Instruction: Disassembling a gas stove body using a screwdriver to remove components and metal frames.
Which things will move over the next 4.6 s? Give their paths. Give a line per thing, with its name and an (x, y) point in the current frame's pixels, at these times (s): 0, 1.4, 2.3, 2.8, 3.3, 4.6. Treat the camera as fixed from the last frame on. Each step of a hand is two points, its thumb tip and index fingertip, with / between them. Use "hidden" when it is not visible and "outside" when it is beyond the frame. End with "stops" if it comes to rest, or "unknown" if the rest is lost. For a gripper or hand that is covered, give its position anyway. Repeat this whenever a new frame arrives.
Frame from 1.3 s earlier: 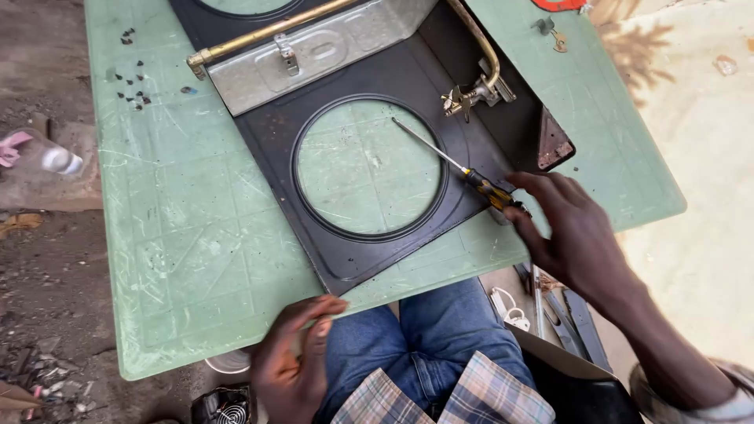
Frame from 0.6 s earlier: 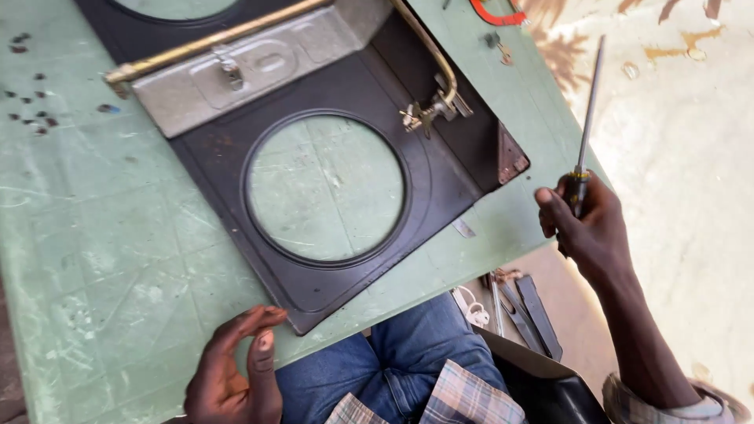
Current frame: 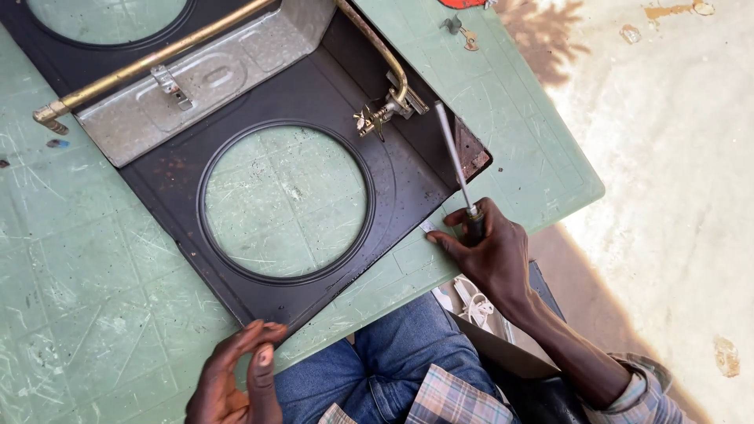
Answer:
screwdriver with black and yellow handle: (471, 210) (500, 248) (518, 167) (476, 6) outside (422, 62)
black gas stove body with brass pipe: (224, 100) (224, 100) (224, 100) (224, 100) (227, 89) (176, 118)
flat metal strip: (429, 227) (461, 245) (495, 173) stops
left hand: (265, 348)/(260, 323) (308, 309)/(313, 287) (296, 255)/(301, 225) (168, 363)/(159, 336) (162, 385)/(163, 360) (474, 275)/(386, 229)
right hand: (428, 240)/(465, 229) (479, 257)/(512, 267) (496, 180)/(531, 198) (440, 16)/(443, 27) (333, 28)/outside (365, 107)/(398, 94)

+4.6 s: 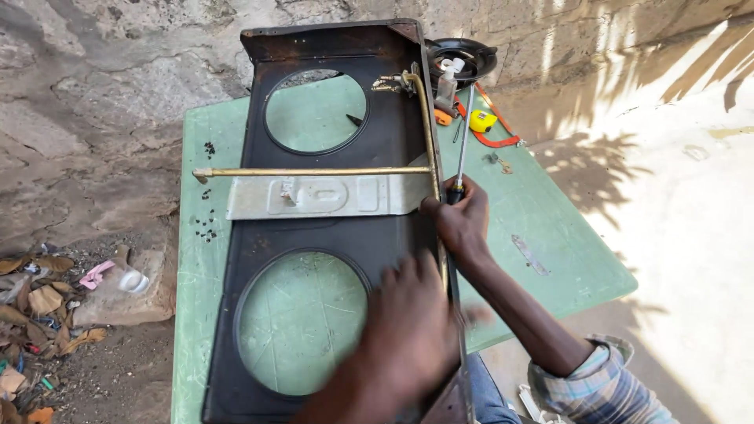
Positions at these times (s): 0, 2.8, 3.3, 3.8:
screwdriver with black and yellow handle: (458, 183) (567, 197) hidden hidden
black gas stove body with brass pipe: (336, 206) (385, 289) (401, 287) (406, 185)
left hand: (491, 311)/(433, 277) (349, 421)/(356, 414) (332, 415)/(332, 421) (248, 194)/(270, 189)
right hand: (425, 206)/(444, 199) (540, 213)/(565, 193) unknown

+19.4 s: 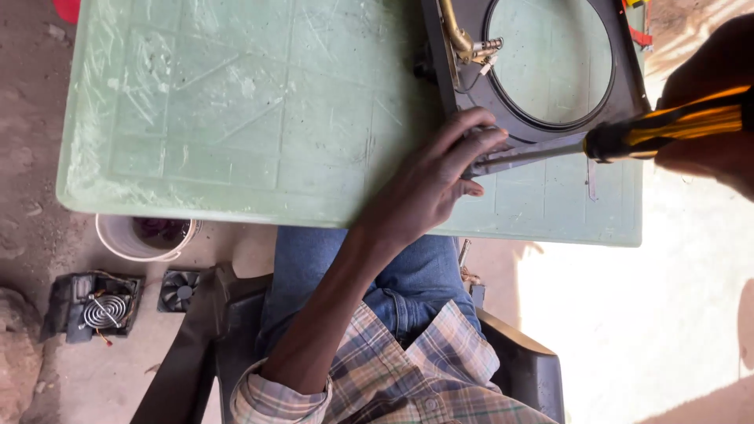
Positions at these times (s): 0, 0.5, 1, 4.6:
black gas stove body with brass pipe: (536, 77) (528, 90) (530, 104) (465, 7)
left hand: (467, 184)/(509, 144) (486, 202)/(515, 127) (496, 185)/(506, 135) (700, 168)/(712, 121)

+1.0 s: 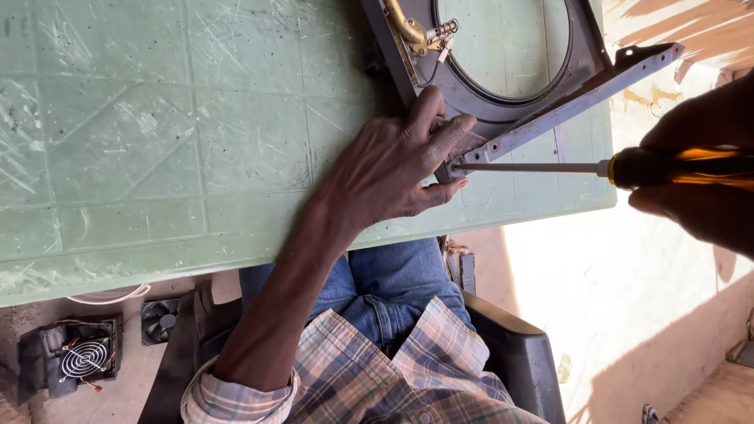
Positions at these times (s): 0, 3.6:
black gas stove body with brass pipe: (495, 71) outside
left hand: (461, 180)/(461, 128) (669, 170)/(678, 112)

